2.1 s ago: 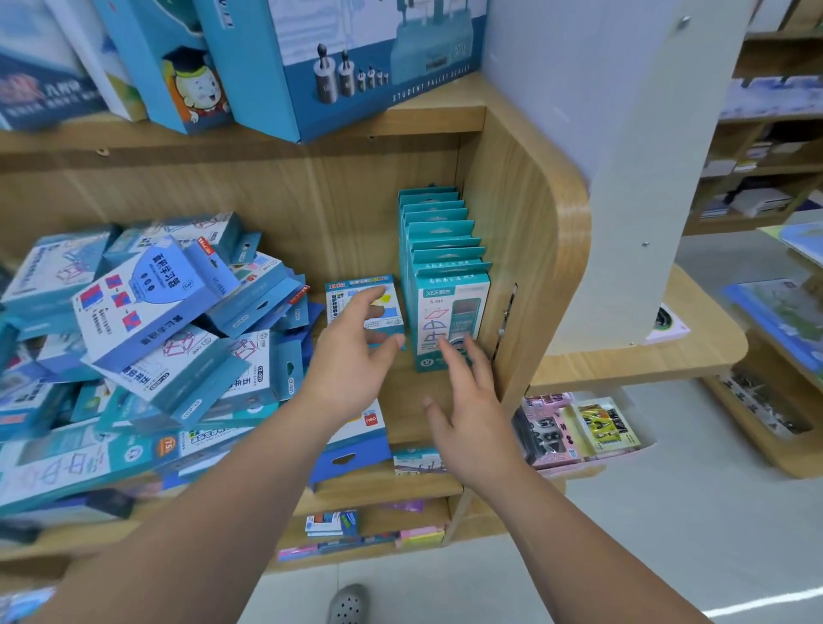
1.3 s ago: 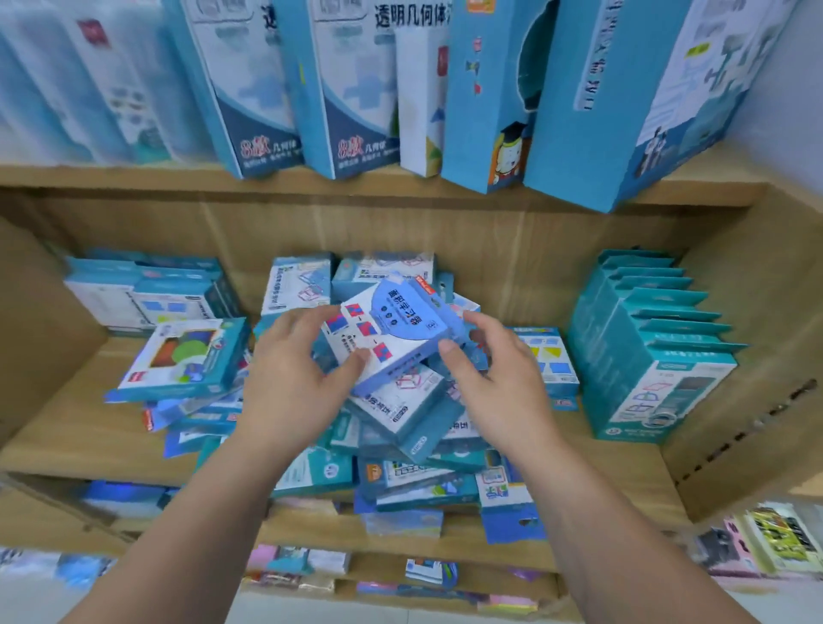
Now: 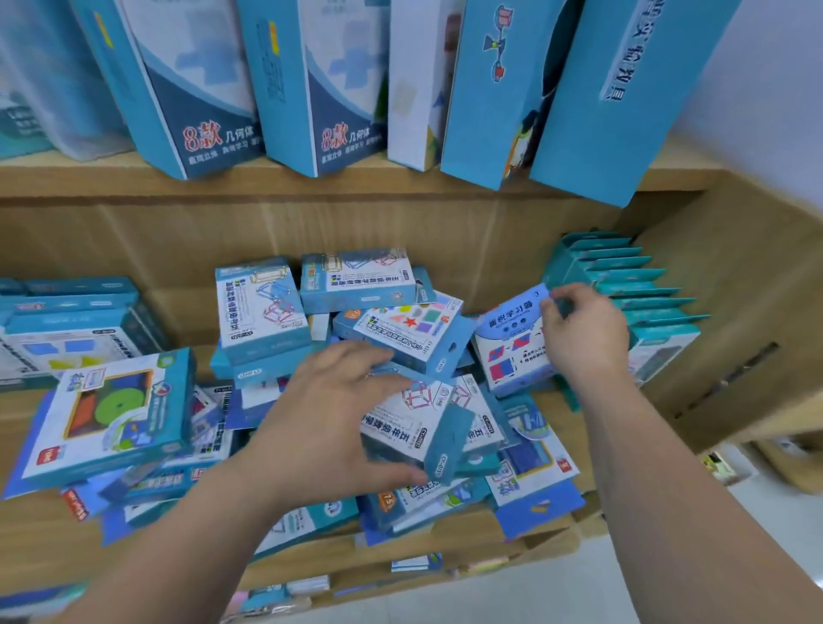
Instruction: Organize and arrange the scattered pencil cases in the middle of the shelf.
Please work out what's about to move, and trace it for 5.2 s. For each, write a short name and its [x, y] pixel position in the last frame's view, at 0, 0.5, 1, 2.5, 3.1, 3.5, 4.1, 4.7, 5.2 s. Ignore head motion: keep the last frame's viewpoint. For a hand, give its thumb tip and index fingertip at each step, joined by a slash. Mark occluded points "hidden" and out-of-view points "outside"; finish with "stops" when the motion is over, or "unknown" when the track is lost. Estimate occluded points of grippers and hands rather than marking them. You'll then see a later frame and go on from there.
blue and white area-learning box: [517, 341] [492, 349] [532, 343] [506, 357] [480, 295] [440, 287] [398, 287] stops
teal box with wireframe cube drawings: [411, 422] [417, 402] [355, 334] [434, 311] [343, 336] [328, 339] [395, 322] [390, 326] [292, 341]
teal box with yellow and blue shapes: [524, 342] [524, 342] [524, 342] [524, 342] [524, 342] [524, 342] [505, 343] [515, 321] [442, 284]
left hand: [425, 476]/[408, 380] [440, 457]/[413, 339] [401, 391]/[325, 312] [460, 314]/[430, 300] [346, 306]/[337, 294] [322, 305]/[309, 298] [401, 292]/[387, 282] [395, 294]/[380, 282] [286, 306]/[272, 299]
right hand: [548, 297]/[554, 294] [491, 332]/[496, 334] [385, 338]/[389, 311] [503, 368]/[523, 338] [488, 295]/[496, 262] [440, 283]/[458, 256] [478, 364]/[499, 340] [484, 349]/[500, 314] [438, 341]/[439, 278]

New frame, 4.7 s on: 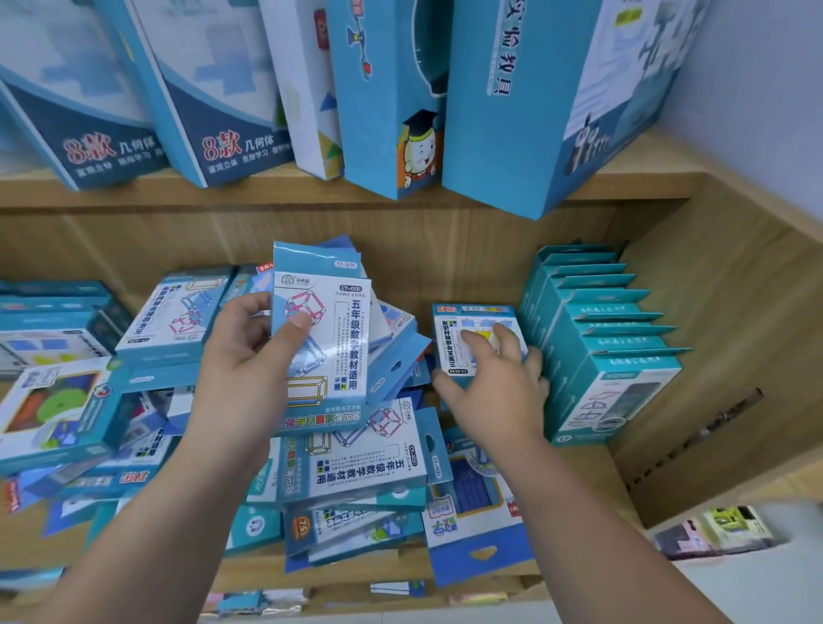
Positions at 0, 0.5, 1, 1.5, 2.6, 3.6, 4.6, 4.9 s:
teal box with wireframe cube drawings: [321, 341] [193, 355] [24, 393] [63, 365] [431, 307] [497, 317] [501, 310] [501, 310]
teal box with yellow and blue shapes: [476, 341] [335, 302] [152, 292] [174, 291] [171, 301] stops
left hand: [303, 309]/[291, 296] [164, 320]/[157, 311] outside [26, 330]/[24, 319] [392, 291]/[395, 265] [488, 296]/[474, 279] [266, 340]/[261, 334] [69, 374]/[58, 368]
right hand: [437, 371]/[464, 332] [323, 364]/[351, 293] [145, 358]/[173, 292] [157, 333]/[200, 267] [464, 304]/[464, 272] [471, 373]/[486, 325] [319, 337]/[313, 326] [166, 379]/[176, 340]

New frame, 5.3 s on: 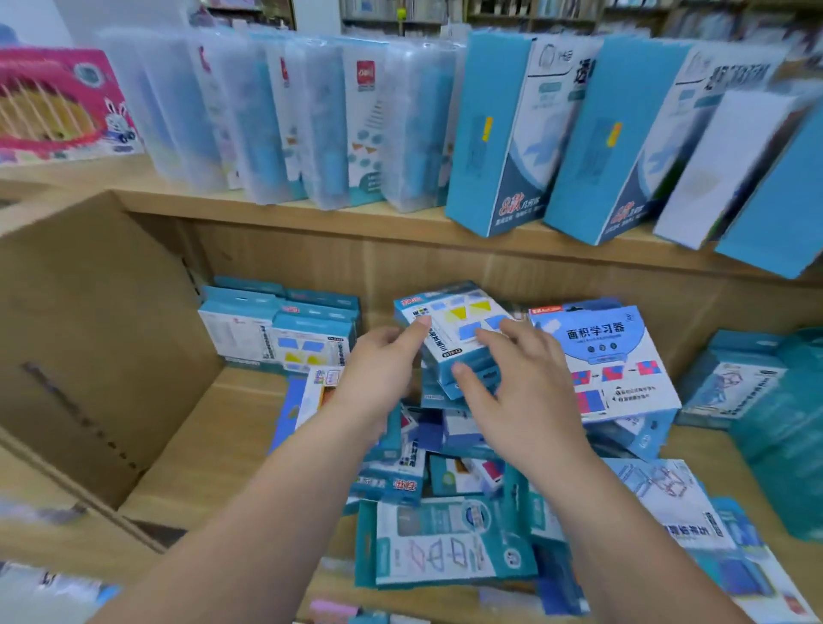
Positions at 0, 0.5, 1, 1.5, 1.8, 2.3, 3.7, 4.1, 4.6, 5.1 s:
teal box with yellow and blue shapes: [457, 328] [443, 315] [301, 312] [318, 327] [316, 342] [312, 309] [298, 329] [303, 350] [296, 347] [296, 347]
teal box with green disc picture: [321, 405] [321, 405] [321, 405] [321, 405] [321, 405] [321, 405] [321, 405] [321, 405] [321, 405] [339, 409]
left hand: [426, 313]/[431, 340] [415, 324]/[414, 315] [270, 340]/[250, 296] [280, 352]/[273, 307] [287, 345]/[281, 324] [268, 335]/[255, 314] [266, 319]/[252, 292] [277, 340]/[266, 317] [271, 356]/[257, 332] [321, 404]/[299, 354]
right hand: [460, 362]/[479, 335] [464, 342]/[473, 314] [367, 323]/[369, 285] [334, 298]/[350, 273] [335, 326]/[340, 311] [348, 297]/[350, 287] [318, 334]/[329, 315] [334, 338]/[340, 323] [343, 344]/[343, 327] [320, 430]/[334, 382]

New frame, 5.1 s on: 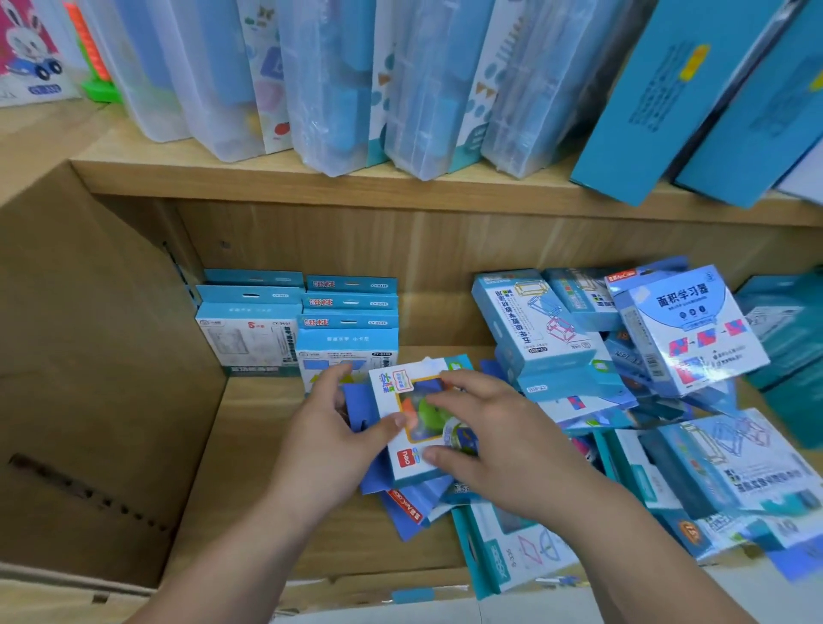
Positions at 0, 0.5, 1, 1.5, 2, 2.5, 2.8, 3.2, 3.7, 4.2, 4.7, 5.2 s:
teal box with green disc picture: [422, 417] [433, 401] [440, 323] [453, 311] [451, 320] [442, 319] stops
blue and white area-learning box: [418, 495] [418, 495] [418, 495] [418, 495] [418, 495] [441, 415] [453, 425] [538, 454] [440, 432] [289, 483] [298, 475] [279, 496]
teal box with yellow and blue shapes: [482, 476] [482, 476] [482, 476] [482, 476] [482, 476] [482, 476] [482, 476] [482, 476] [482, 476] [453, 440] [441, 448] [418, 448]
left hand: [407, 416]/[363, 360] [412, 397]/[363, 328] [427, 321]/[422, 279] [450, 296]/[456, 265] [436, 314]/[438, 291] [510, 467]/[430, 370] [488, 503]/[438, 378] [515, 529]/[549, 388] [413, 415]/[359, 363] [262, 448]/[219, 421] [355, 450]/[340, 428] [392, 451]/[382, 431]
right hand: [421, 449]/[416, 389] [458, 391]/[461, 357] [526, 359]/[519, 329] [527, 353]/[535, 311] [531, 355]/[540, 313] [556, 400]/[553, 376] [524, 444]/[514, 415] [556, 407]/[547, 351] [487, 421]/[475, 394] [438, 492]/[445, 424] [398, 522]/[421, 435] [408, 503]/[419, 442]

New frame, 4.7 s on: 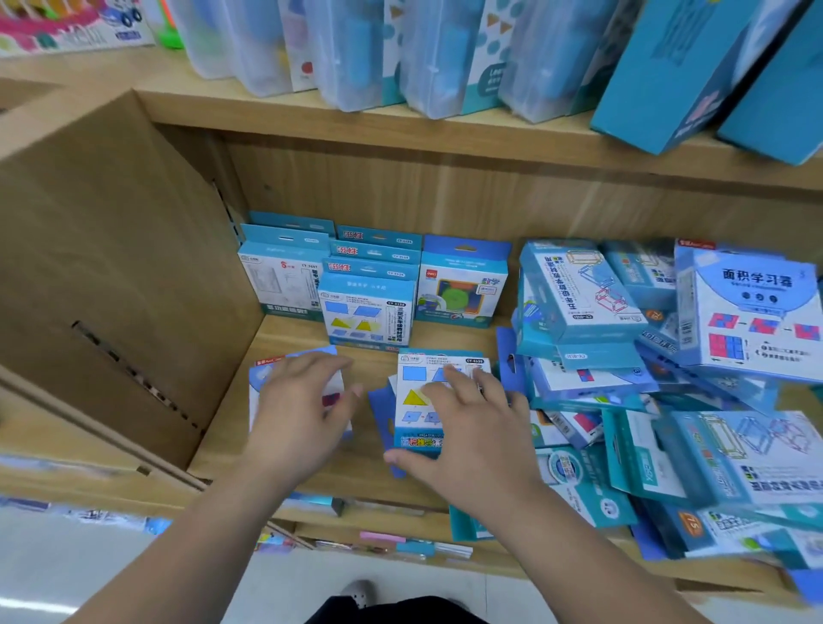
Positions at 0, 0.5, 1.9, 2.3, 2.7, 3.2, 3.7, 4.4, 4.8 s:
blue and white area-learning box: [298, 392] [283, 407] stops
teal box with yellow and blue shapes: [437, 396] [415, 394] [378, 319] [365, 324] stops
teal box with green disc picture: [385, 418] [385, 418] [385, 418] [385, 418] [385, 418] [417, 408] [423, 415] [420, 397] [455, 386]
left hand: [356, 385]/[348, 366] [392, 393]/[385, 375] [337, 395]/[321, 355] [337, 330]/[311, 293] [335, 320]/[333, 295] [359, 376]/[352, 369] [400, 440]/[401, 422] [392, 428]/[370, 378] [394, 379]/[395, 391]
right hand: [383, 451]/[423, 384] [395, 436]/[419, 390] [401, 329]/[414, 303] [390, 331]/[411, 306] [388, 329]/[396, 308] [421, 439]/[413, 370] [431, 464]/[399, 362] [421, 460]/[405, 341] [415, 430]/[445, 301]

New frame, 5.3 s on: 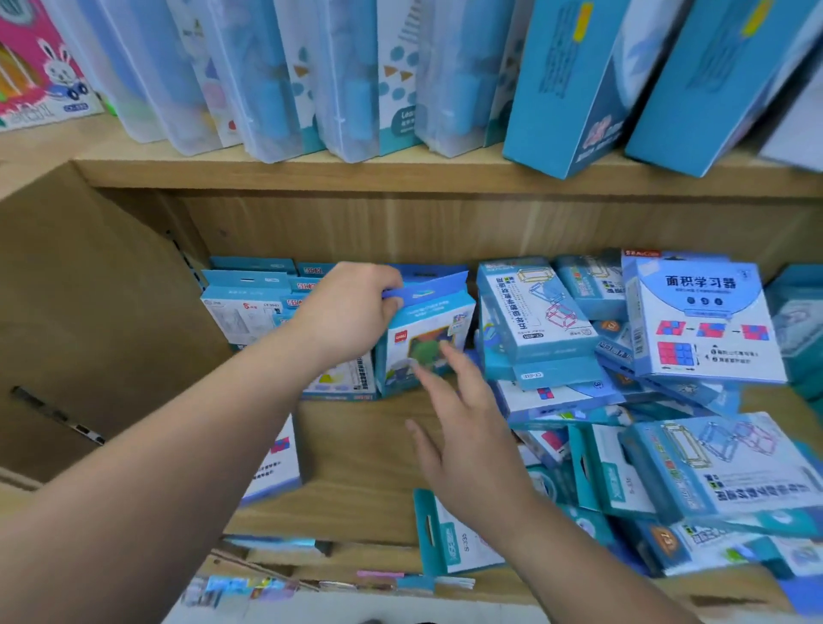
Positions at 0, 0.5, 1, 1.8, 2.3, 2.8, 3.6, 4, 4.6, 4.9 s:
teal box with yellow and blue shapes: [337, 373] [337, 373] [337, 373] [320, 354] [326, 355] stops
teal box with green disc picture: [424, 335] [424, 334] [423, 335] [420, 327] [418, 320] [422, 316] [422, 322] stops
long teal and white window box: [482, 528] [482, 528] [482, 528] [482, 528] [482, 528] [482, 528] [482, 528] [497, 517] [491, 506] [505, 480]
left hand: [393, 297]/[382, 307] [409, 285]/[411, 283] [408, 300]/[404, 300] [324, 366]/[290, 311] [328, 360]/[289, 302] [327, 360]/[293, 309] [321, 380]/[282, 335] [486, 599]/[473, 486] [485, 583]/[468, 463] [514, 519]/[459, 432]
right hand: [411, 424]/[417, 362] [393, 401]/[409, 340] [403, 393]/[415, 347] [387, 380]/[376, 341] [415, 354]/[406, 311] [401, 335]/[418, 289] [431, 418]/[423, 398] [509, 519]/[498, 504] [625, 530]/[650, 479] [626, 519]/[654, 468]

